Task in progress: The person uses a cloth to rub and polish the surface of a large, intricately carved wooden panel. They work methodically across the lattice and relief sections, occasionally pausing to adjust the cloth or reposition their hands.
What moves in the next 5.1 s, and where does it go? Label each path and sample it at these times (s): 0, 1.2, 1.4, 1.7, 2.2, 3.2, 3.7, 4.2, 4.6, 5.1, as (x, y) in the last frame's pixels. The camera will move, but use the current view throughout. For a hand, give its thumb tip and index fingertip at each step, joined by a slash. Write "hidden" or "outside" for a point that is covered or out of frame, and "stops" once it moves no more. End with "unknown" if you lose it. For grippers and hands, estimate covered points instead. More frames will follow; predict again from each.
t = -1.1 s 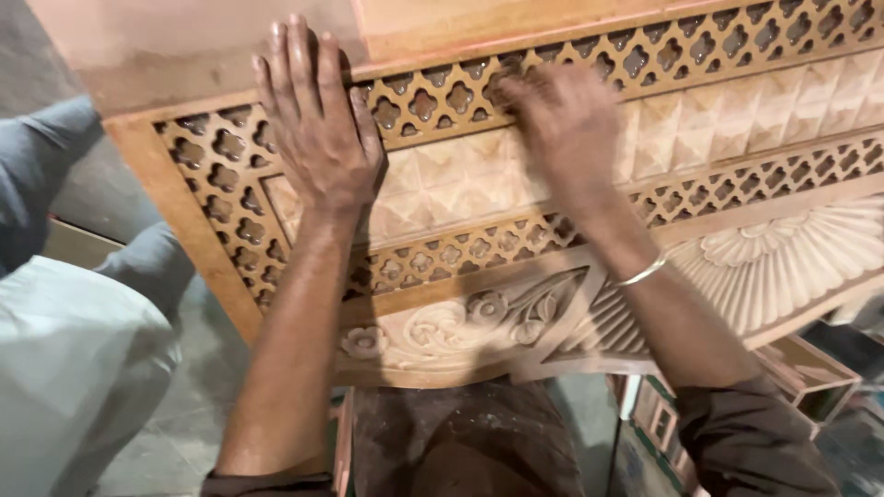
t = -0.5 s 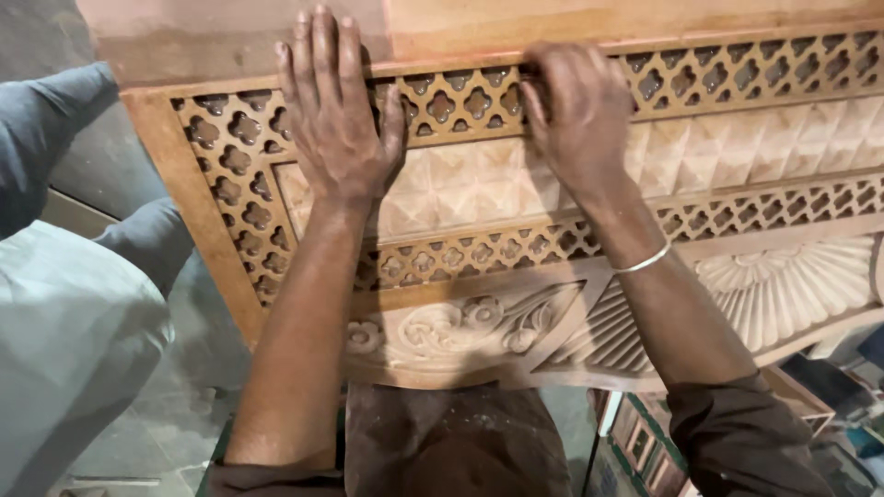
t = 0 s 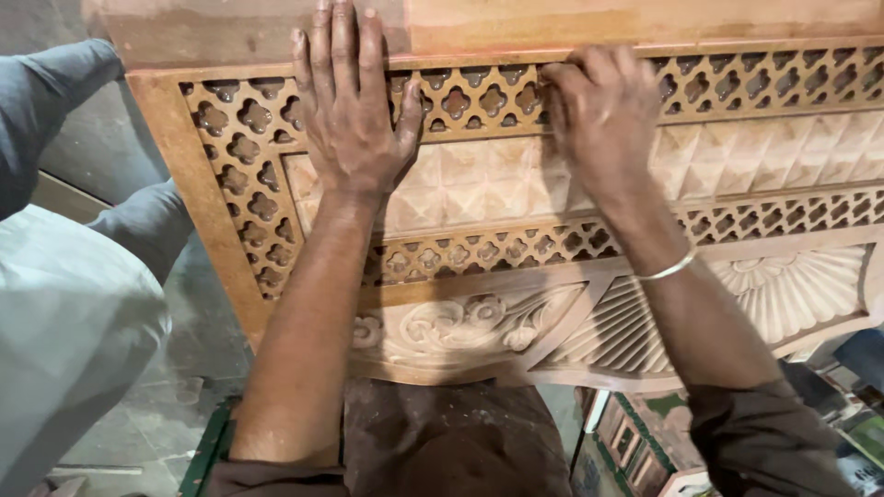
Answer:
small dark brown polishing cloth: (551, 91) (575, 93) (552, 82) (540, 82) (592, 96) (560, 99) (539, 114) (540, 106) (508, 76) (526, 84)
right hand: (545, 78)/(551, 71) (585, 71)/(583, 55) (548, 90)/(561, 77) (550, 63)/(554, 65) (589, 75)/(583, 63) (545, 85)/(546, 79) (552, 119)/(543, 88) (535, 98)/(539, 82) (507, 62)/(513, 58) (523, 64)/(524, 72)

